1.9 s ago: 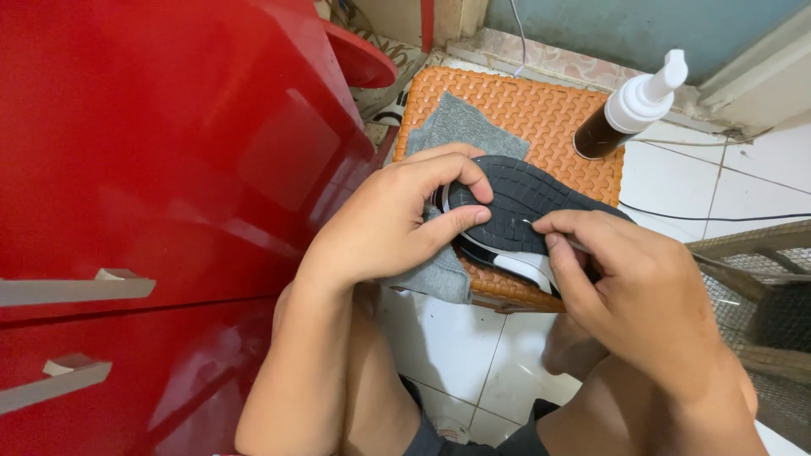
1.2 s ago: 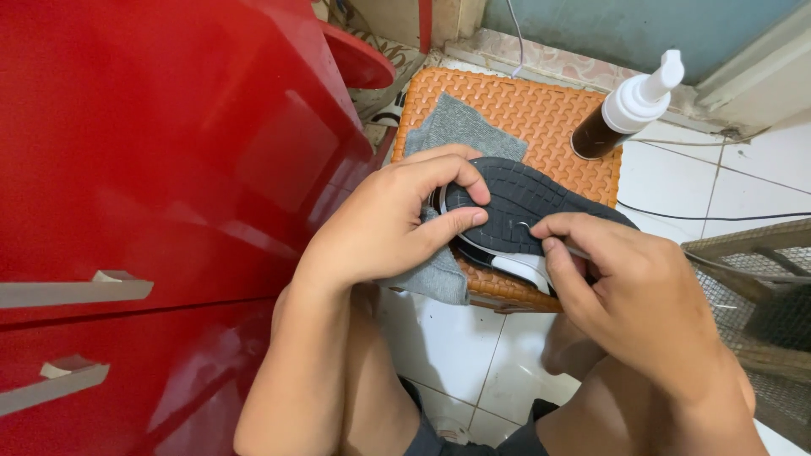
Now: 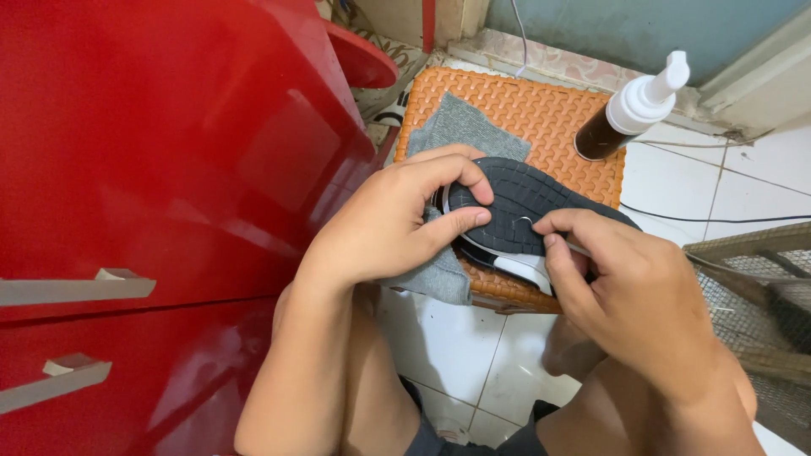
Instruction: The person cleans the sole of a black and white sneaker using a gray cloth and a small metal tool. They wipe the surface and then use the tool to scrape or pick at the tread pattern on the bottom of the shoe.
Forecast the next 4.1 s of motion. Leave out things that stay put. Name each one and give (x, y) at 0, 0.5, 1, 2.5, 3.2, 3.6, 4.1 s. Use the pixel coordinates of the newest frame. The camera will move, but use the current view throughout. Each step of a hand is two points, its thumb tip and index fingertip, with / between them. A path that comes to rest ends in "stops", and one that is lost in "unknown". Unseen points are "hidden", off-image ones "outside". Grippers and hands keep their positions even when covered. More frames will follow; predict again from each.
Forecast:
small metal pick tool: (564, 239) (555, 236) (562, 239) (526, 239) (525, 239) (525, 239) (523, 245)
left hand: (482, 219)/(482, 209) (482, 218)/(482, 208) (481, 221)/(482, 211) (479, 204)/(492, 204) stops
right hand: (558, 242)/(544, 227) (560, 238)/(545, 228) (555, 240)/(543, 228) (542, 243)/(512, 227) (537, 246)/(511, 231) (537, 247)/(510, 224) (541, 250)/(509, 234)

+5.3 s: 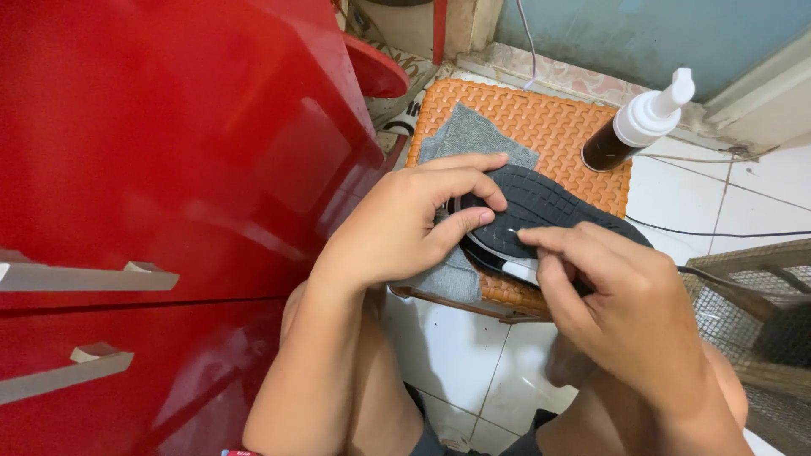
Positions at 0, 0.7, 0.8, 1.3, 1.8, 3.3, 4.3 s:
small metal pick tool: (539, 248) (564, 261) (568, 260) (533, 252) (550, 255) (557, 261) (550, 273)
left hand: (484, 213)/(496, 213) (485, 213)/(497, 214) (486, 213)/(497, 216) (486, 213)/(497, 216) (485, 213)/(497, 216) (481, 258)/(486, 227) (480, 258)/(485, 225)
right hand: (550, 253)/(522, 238) (546, 251)/(520, 245) (548, 251)/(523, 242) (546, 255)/(517, 243) (551, 251)/(524, 243) (550, 259)/(532, 253) (529, 270)/(512, 252)

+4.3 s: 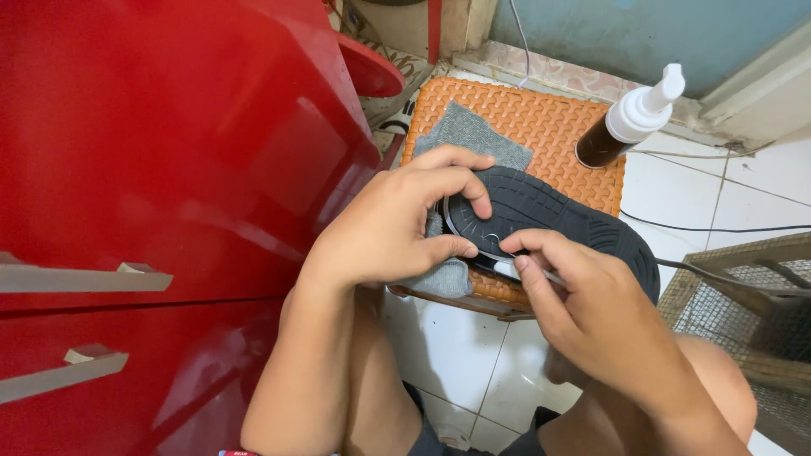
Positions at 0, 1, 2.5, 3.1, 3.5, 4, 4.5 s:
black and white sneaker: (551, 224) (548, 226) (533, 232) (536, 215) (538, 216) (538, 218) (553, 220)
small metal pick tool: (542, 270) (520, 262) (562, 235) (532, 241) (514, 246) (511, 247) (491, 255)
left hand: (473, 256)/(477, 223) (474, 254)/(478, 224) (478, 210)/(495, 201) (459, 194)/(490, 204) (462, 196)/(490, 206) (463, 197)/(488, 207) (458, 201)/(486, 211)
right hand: (522, 268)/(506, 250) (535, 268)/(510, 253) (548, 241)/(532, 214) (536, 245)/(512, 229) (524, 248)/(499, 227) (520, 250)/(497, 229) (506, 260)/(478, 242)

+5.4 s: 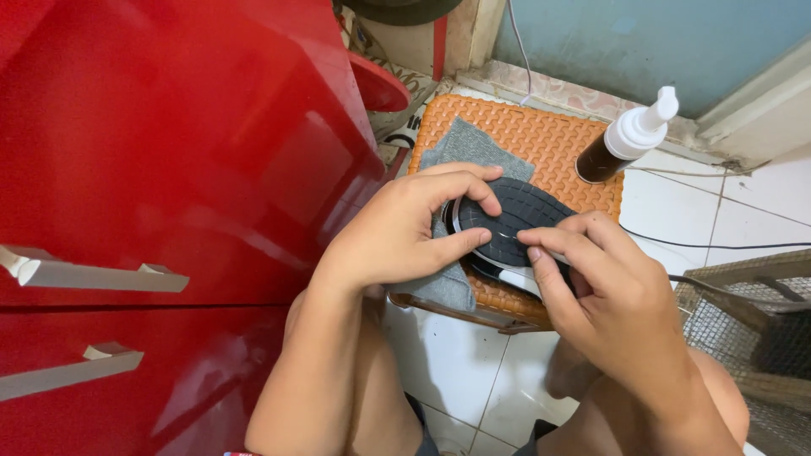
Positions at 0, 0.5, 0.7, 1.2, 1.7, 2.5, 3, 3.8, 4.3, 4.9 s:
small metal pick tool: (549, 252) (529, 261) (535, 260) (529, 259) (555, 267) (525, 265) (527, 265) (538, 268) stops
right hand: (539, 252)/(525, 237) (538, 262)/(513, 251) (541, 259)/(517, 249) (539, 260)/(515, 245) (536, 263)/(516, 246) (540, 268)/(516, 248) (533, 270)/(515, 249) (549, 270)/(523, 260) stops

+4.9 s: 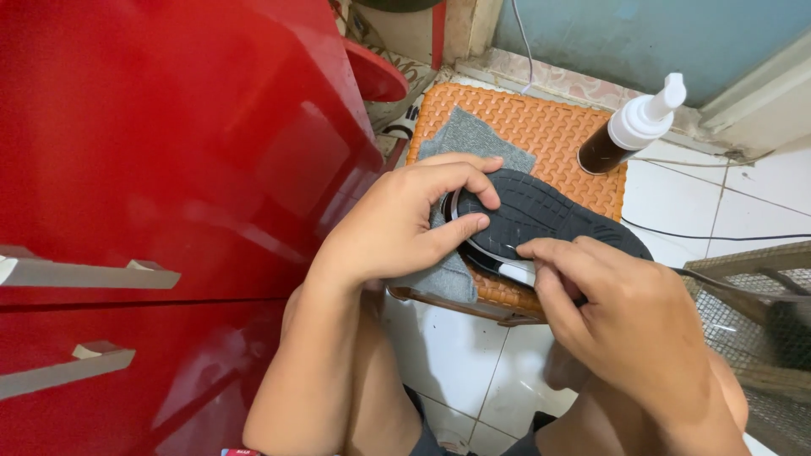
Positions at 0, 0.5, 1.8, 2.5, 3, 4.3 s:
small metal pick tool: (537, 261) (534, 274) (539, 262) (544, 263) (543, 286) (552, 276)
gray cloth: (445, 281) (445, 282) (446, 281) (446, 281) (450, 279) (438, 246)
left hand: (479, 222)/(492, 210) (481, 222)/(491, 209) (486, 232)/(503, 209) (488, 227)/(502, 216) (488, 224)/(504, 221) (491, 165)/(495, 139)
right hand: (551, 264)/(524, 253) (540, 278)/(517, 267) (548, 272)/(524, 256) (557, 268)/(532, 259) (536, 285)/(511, 281) (534, 268)/(537, 264)

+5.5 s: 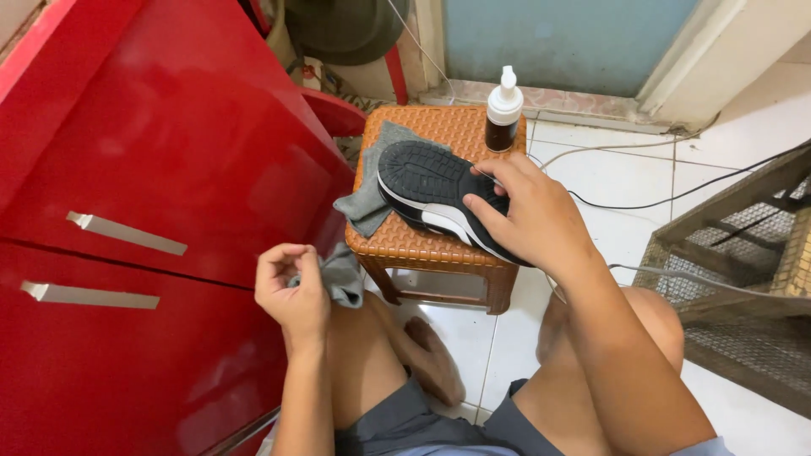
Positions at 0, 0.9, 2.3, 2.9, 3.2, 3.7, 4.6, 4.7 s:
black and white sneaker: (450, 196) (440, 188) (480, 241) (472, 248) (469, 246) (470, 229) (467, 243) (467, 244)
small metal pick tool: (493, 179) (478, 180) (522, 245) (516, 254) (523, 257) (522, 256) (493, 282) (498, 279)
gray cloth: (338, 276) (420, 334) (443, 362) (380, 320) (380, 243) (373, 219) (369, 224) (368, 224)
orange woven plastic stool: (437, 184) (437, 184) (497, 235) (497, 222) stops
flat gray cloth: (374, 180) (374, 180) (442, 195) (441, 172) stops
foam pump bottle: (503, 113) (503, 113) (602, 204) (602, 233) stops
left hand: (308, 246)/(301, 248) (424, 276)/(421, 278) (439, 308)/(443, 305) (383, 281)/(367, 286) (411, 209)/(393, 216) (443, 250)/(432, 187) (439, 247)/(428, 198) (438, 248)/(427, 198)
right hand: (471, 205)/(475, 174) (435, 230)/(476, 147) (481, 276)/(514, 217) (474, 285)/(511, 220) (503, 260)/(516, 223) (510, 253)/(507, 243) (505, 284)/(480, 267) (510, 281)/(485, 262)

